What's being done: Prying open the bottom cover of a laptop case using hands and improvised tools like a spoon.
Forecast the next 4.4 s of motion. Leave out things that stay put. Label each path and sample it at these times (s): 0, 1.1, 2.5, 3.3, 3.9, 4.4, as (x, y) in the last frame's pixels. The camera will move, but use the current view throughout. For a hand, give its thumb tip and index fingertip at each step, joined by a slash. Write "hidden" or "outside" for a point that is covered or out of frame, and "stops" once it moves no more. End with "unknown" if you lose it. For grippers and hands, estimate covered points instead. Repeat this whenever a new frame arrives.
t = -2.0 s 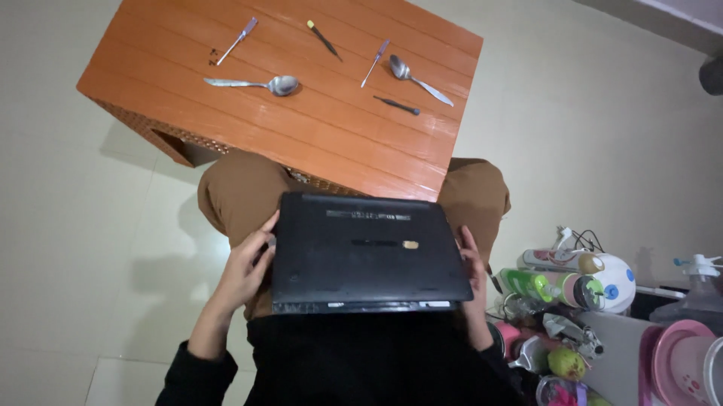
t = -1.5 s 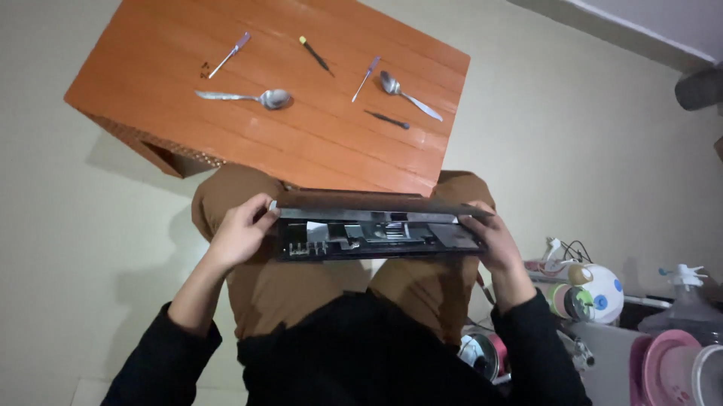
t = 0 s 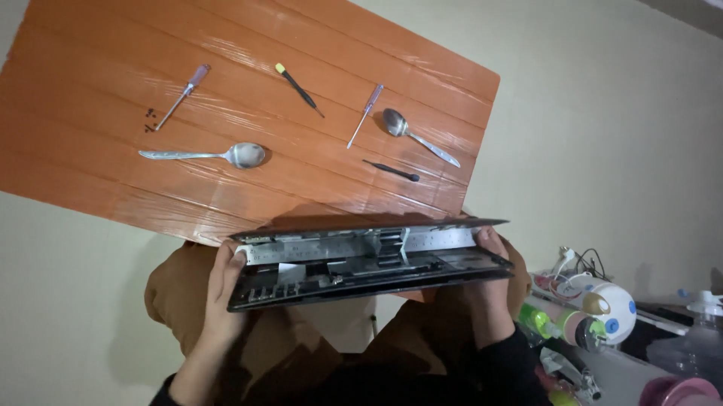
black laptop: (371, 265) (366, 277) (375, 269) (374, 254) (368, 247) (367, 261)
left hand: (238, 255)/(253, 250) (231, 266)/(244, 271) (239, 259)/(253, 260) (241, 251)/(251, 255) (239, 244)/(246, 255) (212, 251)/(221, 235)
right hand: (483, 231)/(470, 230) (477, 242)/(467, 244) (479, 247)/(459, 236) (474, 243)/(461, 236) (479, 232)/(463, 237) (488, 231)/(454, 219)

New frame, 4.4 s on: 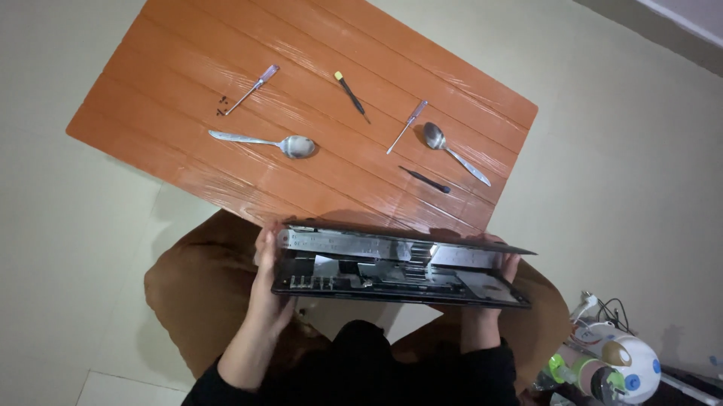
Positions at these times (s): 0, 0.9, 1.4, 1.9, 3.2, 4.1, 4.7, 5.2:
black laptop: (401, 264) (397, 273) (400, 244) (402, 237) (407, 248) (412, 270) (396, 287) (393, 281)
steel ruler: (390, 248) hidden hidden hidden (403, 234) hidden hidden hidden
left hand: (266, 233)/(271, 222) (283, 246)/(299, 232) (301, 221)/(314, 198) (301, 209)/(317, 186) (307, 249)/(304, 215) (325, 279)/(311, 244) (310, 313)/(296, 266) (303, 313)/(295, 273)
right hand: (521, 253)/(488, 237) (513, 257)/(487, 248) (515, 232)/(488, 221) (522, 226)/(496, 214) (513, 254)/(503, 238) (505, 312)/(514, 281) (443, 314)/(463, 294) (488, 264)/(483, 258)

